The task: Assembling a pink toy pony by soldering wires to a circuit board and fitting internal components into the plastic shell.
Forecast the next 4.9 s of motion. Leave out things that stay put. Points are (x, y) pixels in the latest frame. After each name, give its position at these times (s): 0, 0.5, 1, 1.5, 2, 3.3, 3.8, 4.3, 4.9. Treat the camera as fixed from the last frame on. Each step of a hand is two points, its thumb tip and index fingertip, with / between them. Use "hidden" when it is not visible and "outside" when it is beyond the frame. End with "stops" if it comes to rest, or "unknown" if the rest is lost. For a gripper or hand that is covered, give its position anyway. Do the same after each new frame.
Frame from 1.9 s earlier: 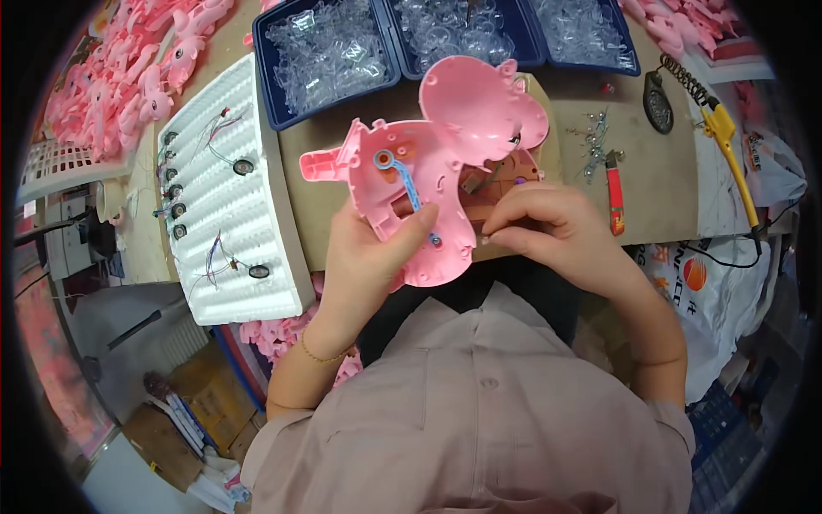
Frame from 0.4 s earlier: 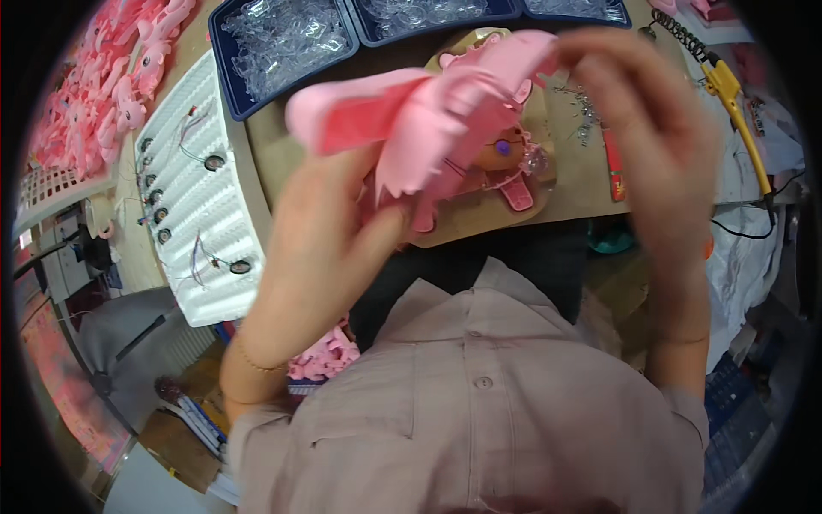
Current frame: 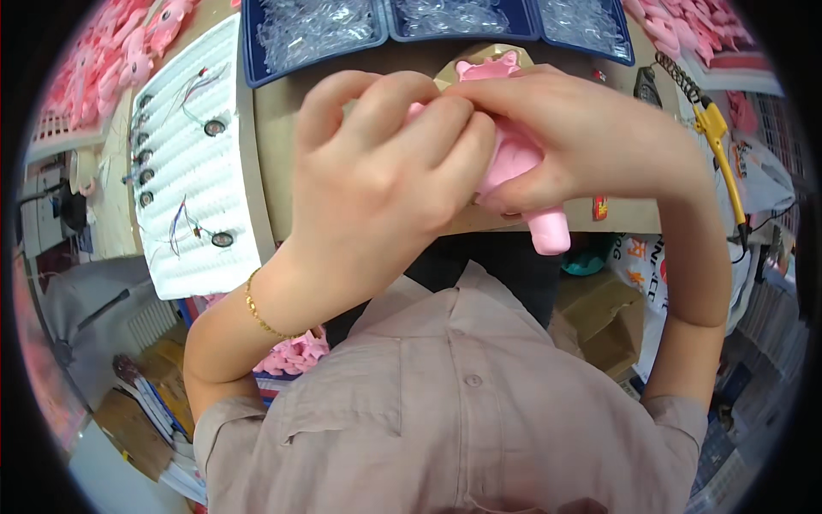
pink pony shell half with blue lever: (501, 154) (523, 121) (524, 110) (484, 147) (494, 144) (490, 146) (499, 133) (492, 136) (492, 136)
left hand: (444, 154)/(478, 112) (449, 176)/(449, 143) (459, 222)/(498, 176) (418, 259)/(445, 232) (396, 189)/(390, 152) (477, 188)/(492, 123) (471, 183)/(490, 134) (490, 170)/(473, 113) (513, 164)/(498, 87)
right hand: (507, 187)/(477, 131) (515, 162)/(476, 106) (513, 142)/(482, 104) (496, 188)/(436, 121) (502, 188)/(439, 119) (479, 40)/(490, 36) (467, 48)/(476, 48) unknown

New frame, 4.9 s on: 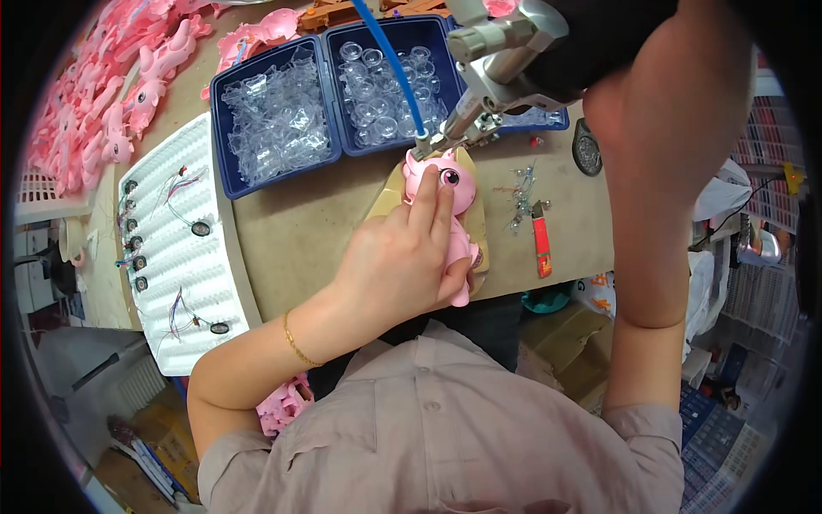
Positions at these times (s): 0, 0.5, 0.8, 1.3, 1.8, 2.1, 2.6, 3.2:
black pneumatic screwdriver with blue hose: (552, 51) (514, 58) (546, 90) (602, 160) (657, 343) (610, 359) (611, 105) (593, 95)
left hand: (457, 255)/(440, 190) (453, 248)/(436, 186) (424, 240)/(437, 184) (424, 242)/(433, 194) (419, 226)/(433, 189) (430, 230)/(443, 184) (286, 116)/(292, 110) (281, 114)/(276, 105)

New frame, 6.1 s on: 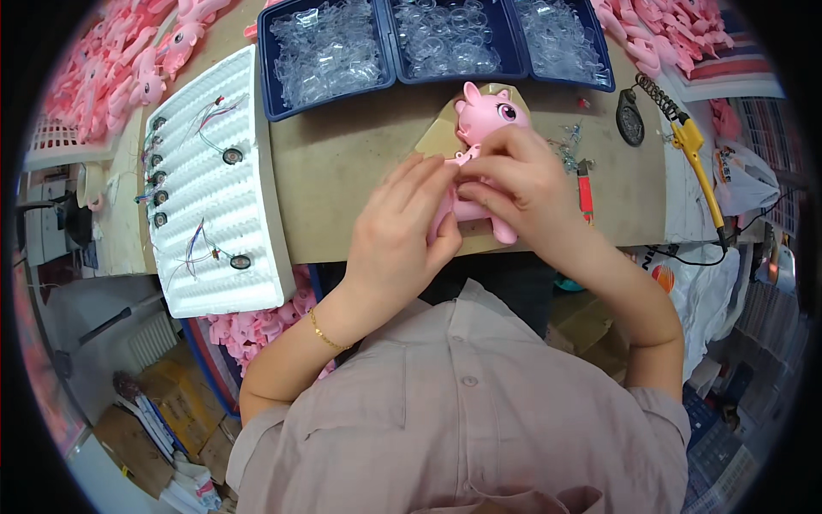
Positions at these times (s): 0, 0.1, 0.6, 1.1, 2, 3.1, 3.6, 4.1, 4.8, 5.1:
pink pony shell half with blue lever: (473, 161) (479, 163) (489, 167) (414, 160) (400, 212) (442, 272) (345, 309) hidden hidden hidden
pink pony shell half with fitted mechanism: hidden hidden hidden (392, 191) (348, 220) (454, 333) (339, 278) hidden hidden hidden
left hand: (442, 214)/(442, 163) (448, 220)/(453, 176) (456, 226)/(476, 161) (373, 200)/(429, 152) (426, 324)/(395, 201) (441, 285)/(435, 237) (307, 343)/(327, 293) (294, 317)/(287, 324) outside outside
right hand: (471, 195)/(468, 176) (480, 219)/(480, 180) (553, 70)/(551, 59) (566, 32)/(561, 29) (432, 273)/(444, 164) (641, 190)/(508, 202) (446, 337)/(403, 245) (505, 228)/(500, 197) outside outside

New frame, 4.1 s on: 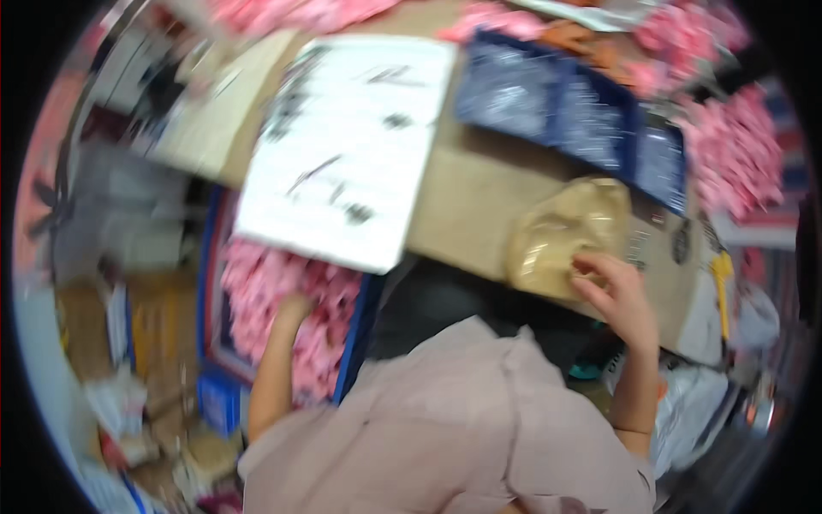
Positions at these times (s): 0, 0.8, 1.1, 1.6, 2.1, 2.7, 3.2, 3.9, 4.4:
empty pink pony shell half: hidden hidden hidden hidden (571, 254) (572, 233) (574, 222) stops
orange-brown motor gearbox: hidden hidden hidden hidden (478, 151) (527, 231) (566, 236) (559, 253) (566, 275)
left hand: (319, 301)/(306, 305) (531, 48)/(525, 46) (566, 43)/(565, 42) outside (460, 144)/(473, 139) (529, 217)/(524, 206) (577, 254)/(567, 221) (559, 275)/(570, 235) (555, 288)/(582, 254)
right hand: (580, 281)/(581, 257) (639, 100)/(651, 96) (640, 81)/(647, 80) (673, 35)/(669, 41) (662, 210)/(618, 204) (572, 279)/(588, 238) (599, 257)/(616, 244) (646, 333)/(639, 336) (627, 326)/(640, 301)

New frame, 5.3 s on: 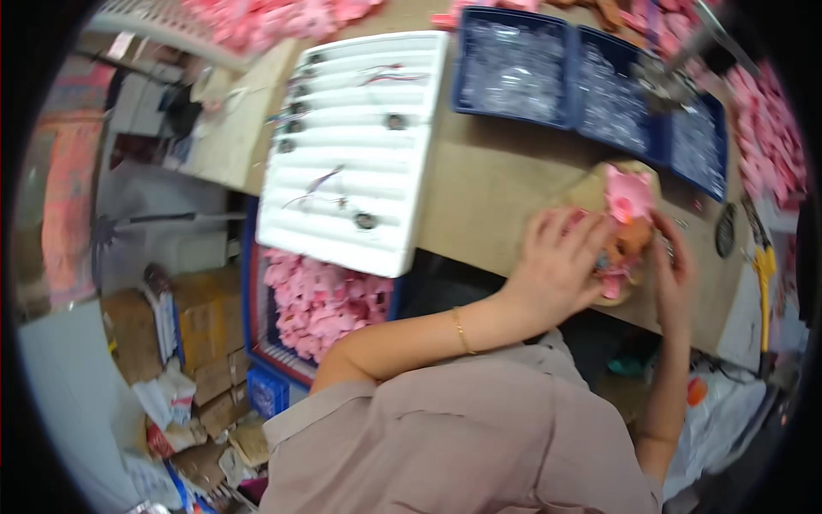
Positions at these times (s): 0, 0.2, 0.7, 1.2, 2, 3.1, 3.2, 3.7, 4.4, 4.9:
wire harness with circuit board and speaker: (340, 203) (340, 203) (304, 213) (501, 195) (557, 220) (559, 218) (554, 220) (561, 212) (552, 202) (550, 210)
left hand: (599, 280)/(609, 223) (454, 207)/(450, 190) (309, 182)/(316, 169) (463, 218)/(477, 184) (545, 240)/(541, 233) (545, 229)/(545, 222) (544, 236)/(541, 222) (543, 222)/(545, 212) (533, 197)/(538, 167) (542, 230)/(545, 219)
right hand: (658, 242)/(657, 214) (694, 270)/(693, 246) (585, 288)/(575, 283) (561, 271)/(553, 262) (559, 235)/(558, 223) (566, 236)/(575, 227) (562, 236)/(569, 226) (572, 215)/(577, 206) (573, 175)/(575, 158) (724, 303)/(726, 292)

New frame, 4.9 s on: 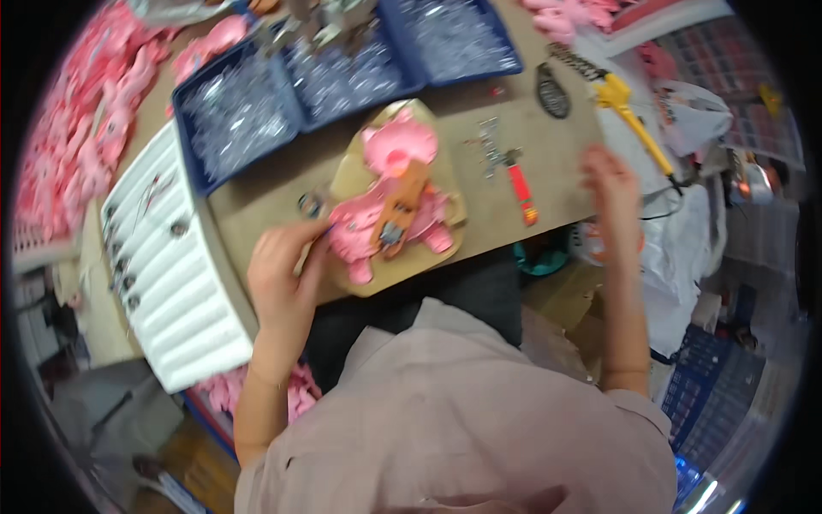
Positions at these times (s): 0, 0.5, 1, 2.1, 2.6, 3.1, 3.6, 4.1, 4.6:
yellow soldering gun: (615, 96) (621, 95) (586, 247) (493, 308) (488, 308) (497, 307) (527, 286) (533, 269) (508, 281)
left hand: (328, 243)/(322, 232) (372, 266)/(369, 255) (378, 260)/(374, 256) (380, 258)/(374, 258) (382, 258)/(374, 257) (383, 258)/(374, 258) (381, 258)/(377, 258) (384, 251)/(376, 249) (386, 250)/(374, 250)
right hand: (590, 160)/(586, 148) (643, 114)/(642, 88) (607, 296)/(627, 234) (515, 341)/(493, 291) (494, 341)/(498, 312) (520, 337)/(494, 289) (539, 348)/(563, 280) (550, 335)/(572, 260) (530, 341)/(538, 274)

